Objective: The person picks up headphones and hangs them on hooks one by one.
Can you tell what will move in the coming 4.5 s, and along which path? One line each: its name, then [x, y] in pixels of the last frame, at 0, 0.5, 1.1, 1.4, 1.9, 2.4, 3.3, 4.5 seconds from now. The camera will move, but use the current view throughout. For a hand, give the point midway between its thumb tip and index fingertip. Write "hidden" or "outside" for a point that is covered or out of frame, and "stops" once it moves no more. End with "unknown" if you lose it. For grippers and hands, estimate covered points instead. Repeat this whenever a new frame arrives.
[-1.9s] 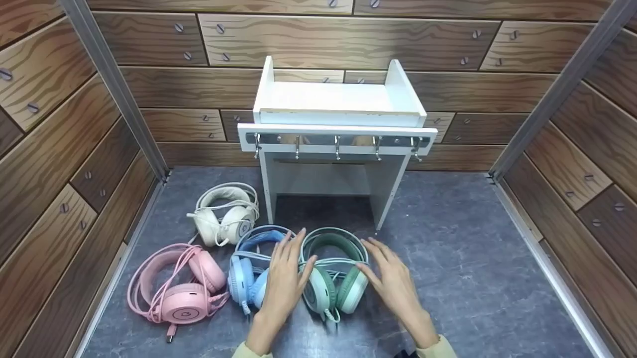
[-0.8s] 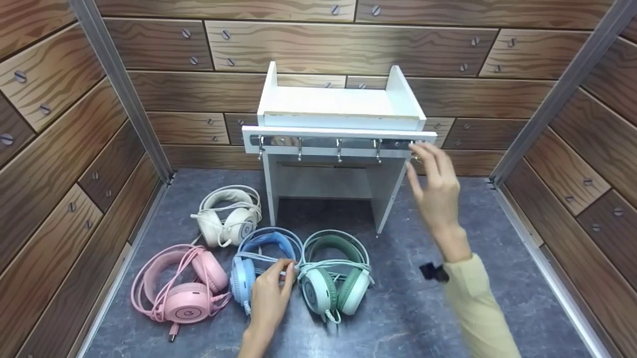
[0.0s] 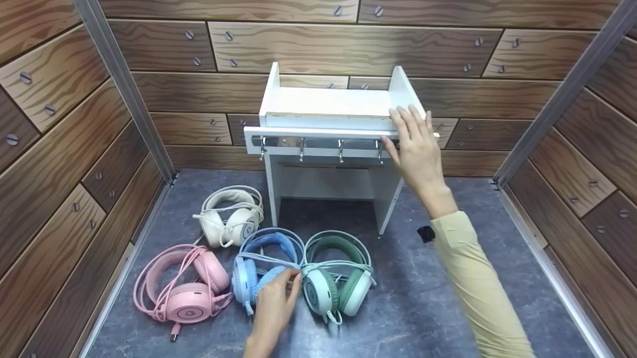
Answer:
left hand: [311, 277] [316, 286] [324, 289] [324, 284] [328, 288] [332, 291] [333, 292] [320, 285]

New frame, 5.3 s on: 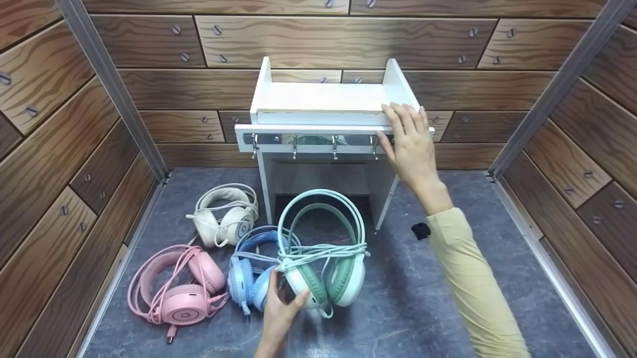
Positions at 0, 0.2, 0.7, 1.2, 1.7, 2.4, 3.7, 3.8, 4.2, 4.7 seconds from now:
green headphones: [321, 253] [315, 248] [295, 241] [278, 234] [262, 226] [257, 216] [261, 203] [260, 202] [258, 197] [261, 192]
left hand: [307, 277] [300, 274] [281, 270] [264, 266] [249, 260] [246, 249] [256, 234] [256, 232] [250, 226] [254, 222]

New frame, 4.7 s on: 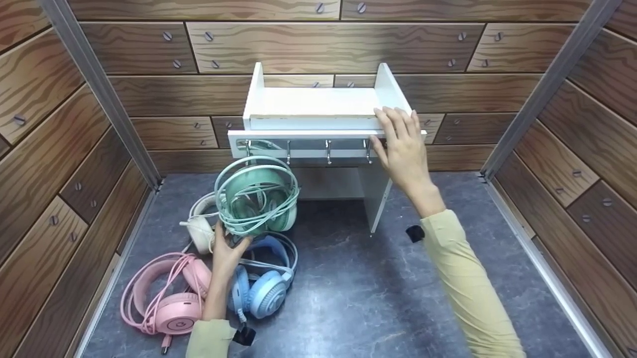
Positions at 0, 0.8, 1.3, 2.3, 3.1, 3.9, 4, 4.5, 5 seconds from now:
blue headphones: [262, 274] [262, 274] [262, 274] [262, 276] [265, 277] [274, 277] [274, 277] [273, 280] [285, 285]
left hand: [249, 228] [240, 245] [242, 259] [248, 274] [251, 277] [259, 279] [259, 280] [261, 285] [272, 288]

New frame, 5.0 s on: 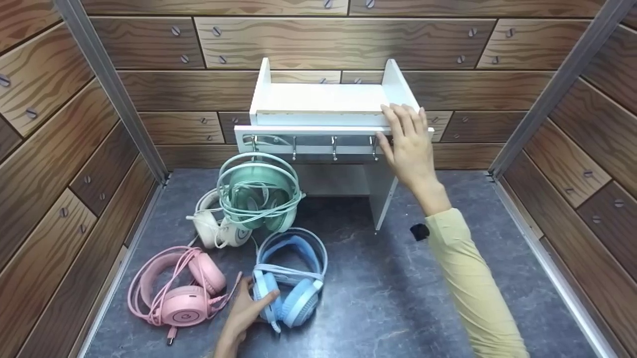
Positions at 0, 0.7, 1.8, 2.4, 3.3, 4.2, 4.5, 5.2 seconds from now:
blue headphones: [290, 279] [309, 280] [314, 267] [308, 259] [300, 246] [298, 227] [297, 220] [299, 213]
left hand: [277, 284] [296, 287] [300, 279] [294, 276] [288, 268] [288, 253] [286, 247] [291, 241]

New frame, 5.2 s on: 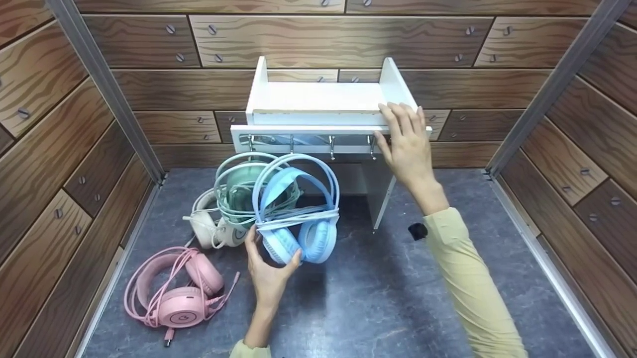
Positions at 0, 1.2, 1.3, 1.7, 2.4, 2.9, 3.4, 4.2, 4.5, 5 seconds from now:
left hand: [289, 241] [279, 236] [269, 237] [250, 249] [194, 268] [164, 286] [147, 308] [158, 299] [160, 299] [162, 294]

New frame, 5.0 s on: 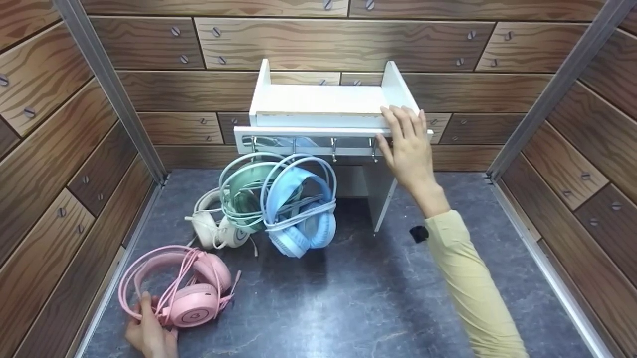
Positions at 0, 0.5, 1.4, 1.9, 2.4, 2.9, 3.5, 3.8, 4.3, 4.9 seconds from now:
pink headphones: [178, 286] [184, 279] [194, 278] [198, 277] [205, 279] [223, 284] [237, 288] [249, 288] [266, 285] [285, 277]
left hand: [163, 293] [164, 280] [170, 277] [173, 275] [177, 274] [194, 272] [208, 271] [220, 268] [240, 262] [258, 255]

